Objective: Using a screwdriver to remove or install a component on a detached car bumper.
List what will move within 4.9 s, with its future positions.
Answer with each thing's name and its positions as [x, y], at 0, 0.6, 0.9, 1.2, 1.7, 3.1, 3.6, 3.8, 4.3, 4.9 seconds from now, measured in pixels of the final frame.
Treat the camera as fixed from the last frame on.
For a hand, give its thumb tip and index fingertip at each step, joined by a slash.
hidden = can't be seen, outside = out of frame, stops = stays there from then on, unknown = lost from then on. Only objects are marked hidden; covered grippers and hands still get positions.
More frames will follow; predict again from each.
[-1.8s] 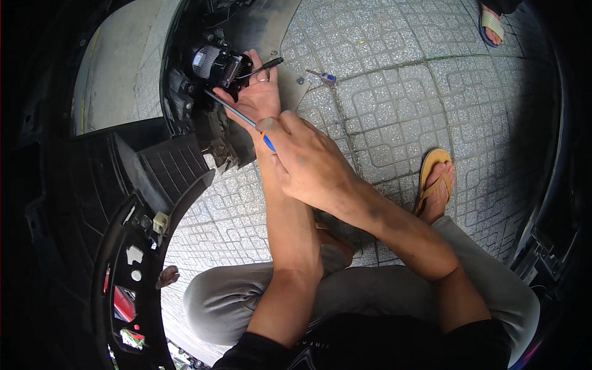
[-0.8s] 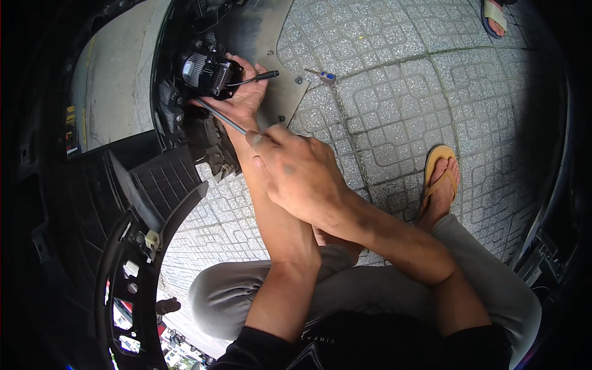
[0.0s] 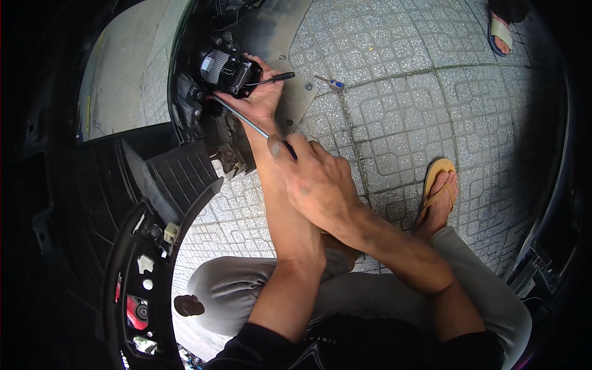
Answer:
long screwdriver with blue and orange handle: [266, 137] [266, 138] [268, 142] [268, 145] [278, 136] [275, 129] [280, 130] [273, 138] [274, 136] [280, 135]
left hand: [204, 94]/[237, 56] [208, 93]/[235, 59] [212, 92]/[238, 60] [213, 92]/[237, 61] [219, 92]/[248, 65] [231, 109]/[244, 103] [237, 109]/[245, 100] [230, 111]/[236, 97] [230, 104]/[238, 100] [232, 110]/[240, 96]
right hand: [287, 167]/[282, 141] [274, 159]/[278, 138] [286, 165]/[280, 142] [281, 146]/[269, 148] [294, 145]/[291, 152] [300, 163]/[298, 125] [302, 166]/[300, 137] [300, 152]/[296, 162] [295, 165]/[309, 142] [306, 167]/[319, 148]

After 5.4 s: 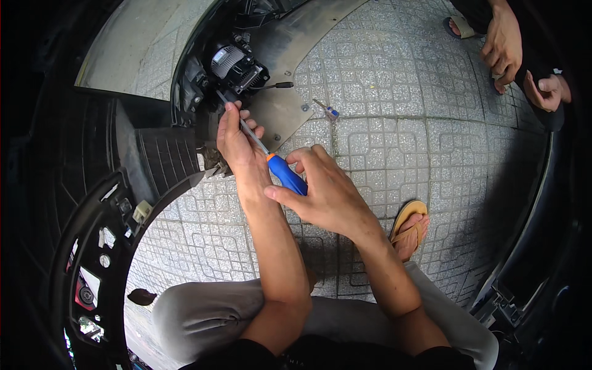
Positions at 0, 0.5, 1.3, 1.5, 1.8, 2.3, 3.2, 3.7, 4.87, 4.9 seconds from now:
long screwdriver with blue and orange handle: [266, 153] [267, 145] [299, 81] [301, 83] [314, 88] [281, 135] [272, 137] [277, 135] [275, 147] [275, 148]
left hand: [227, 105]/[238, 103] [223, 109]/[233, 96] [209, 90]/[216, 98] [212, 89]/[219, 97] [205, 91]/[211, 88] [206, 88]/[214, 86] [204, 95]/[211, 93] [208, 90]/[215, 98] [212, 91]/[221, 92] [213, 91]/[222, 92]
right hand: [277, 191]/[295, 166] [276, 191]/[303, 168] [318, 108]/[326, 110] [319, 111]/[327, 112] [339, 119]/[341, 123] [301, 156]/[314, 169] [293, 158]/[304, 156] [294, 158]/[302, 154] [302, 155]/[285, 177] [303, 155]/[285, 177]

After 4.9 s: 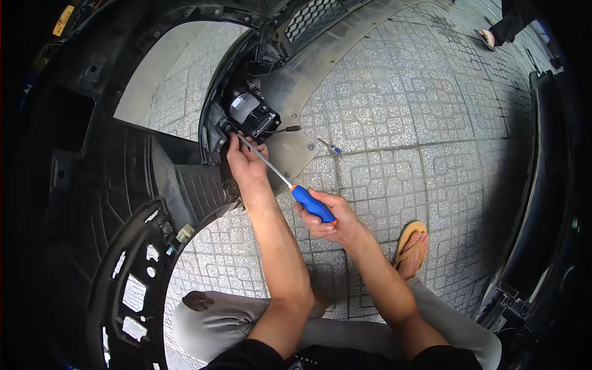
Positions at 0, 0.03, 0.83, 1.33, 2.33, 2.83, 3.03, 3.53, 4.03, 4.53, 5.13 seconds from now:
right hand: [312, 189]/[298, 209] [313, 189]/[298, 209] [296, 189]/[296, 212] [300, 193]/[298, 214] [305, 195]/[288, 212] [295, 191]/[293, 210] [294, 200]/[311, 194] [293, 206]/[306, 196] [291, 200]/[303, 187] [290, 205]/[293, 184] [299, 200]/[298, 172]

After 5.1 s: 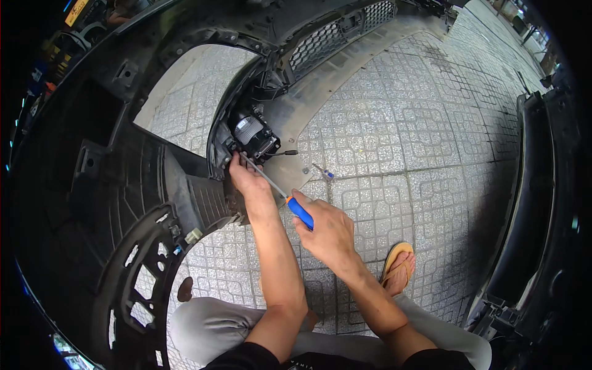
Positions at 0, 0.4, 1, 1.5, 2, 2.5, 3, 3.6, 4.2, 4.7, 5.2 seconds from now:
long screwdriver with blue and orange handle: [284, 194] [283, 200] [284, 199] [283, 199] [284, 200] [285, 196] [282, 199] [282, 198] [292, 201] [365, 200] hidden
left hand: [232, 151]/[238, 149] [233, 155]/[239, 153] [229, 151]/[236, 157] [232, 148]/[237, 154] [232, 149]/[235, 153] [240, 149]/[246, 152] [232, 152]/[241, 156] [230, 154]/[236, 154] [235, 153]/[241, 154] [293, 191]/[297, 192] [307, 190]/[300, 191]
right hand: [296, 219]/[296, 193] [304, 223]/[303, 213] [295, 222]/[304, 218] [290, 219]/[301, 209] [293, 222]/[298, 208] [298, 219]/[306, 200] [298, 229]/[298, 206] [300, 227]/[293, 209] [307, 225]/[306, 201] [383, 217]/[379, 205] [308, 167]/[312, 163]

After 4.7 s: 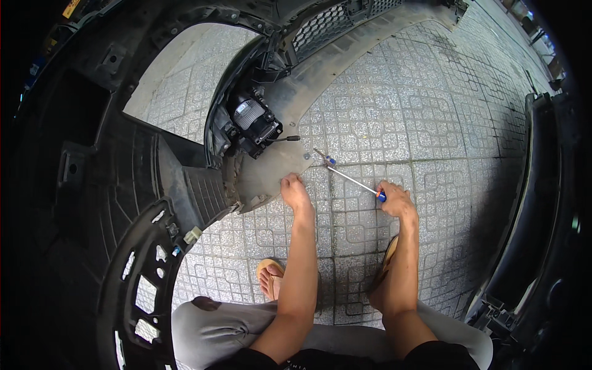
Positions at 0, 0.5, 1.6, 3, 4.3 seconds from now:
long screwdriver with blue and orange handle: [365, 188] hidden [348, 215] stops
left hand: [291, 176]/[295, 177] [306, 175]/[298, 176] [249, 113]/[241, 111] [259, 116]/[254, 105] [241, 131]/[260, 132]
right hand: [383, 205]/[380, 192] [307, 152]/[311, 148] [240, 140]/[256, 129] [267, 143]/[275, 143] [250, 126]/[262, 149]

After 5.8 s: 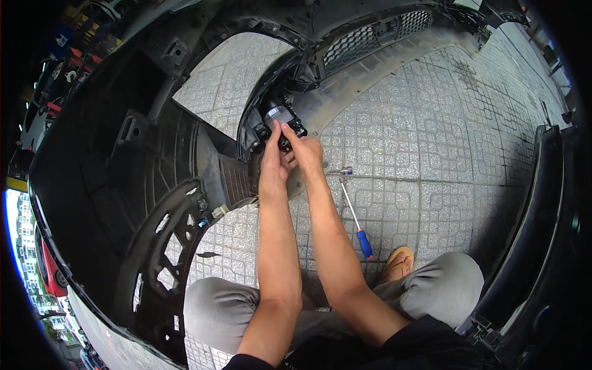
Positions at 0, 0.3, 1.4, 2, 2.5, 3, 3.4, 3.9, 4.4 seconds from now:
left hand: [272, 121]/[288, 132] [273, 121]/[289, 128] [281, 134]/[286, 143] [293, 141]/[284, 117] [291, 129]/[288, 113] [292, 122]/[291, 113] [299, 116]/[281, 117] [291, 118]/[283, 114] [284, 123]/[288, 112]
right hand: [284, 127]/[292, 148] [284, 128]/[294, 147] [341, 150]/[333, 163] [323, 157]/[324, 158] [337, 175]/[337, 178] [334, 169]/[332, 173] [319, 159]/[316, 164] [309, 158]/[311, 159] [293, 130]/[296, 121]

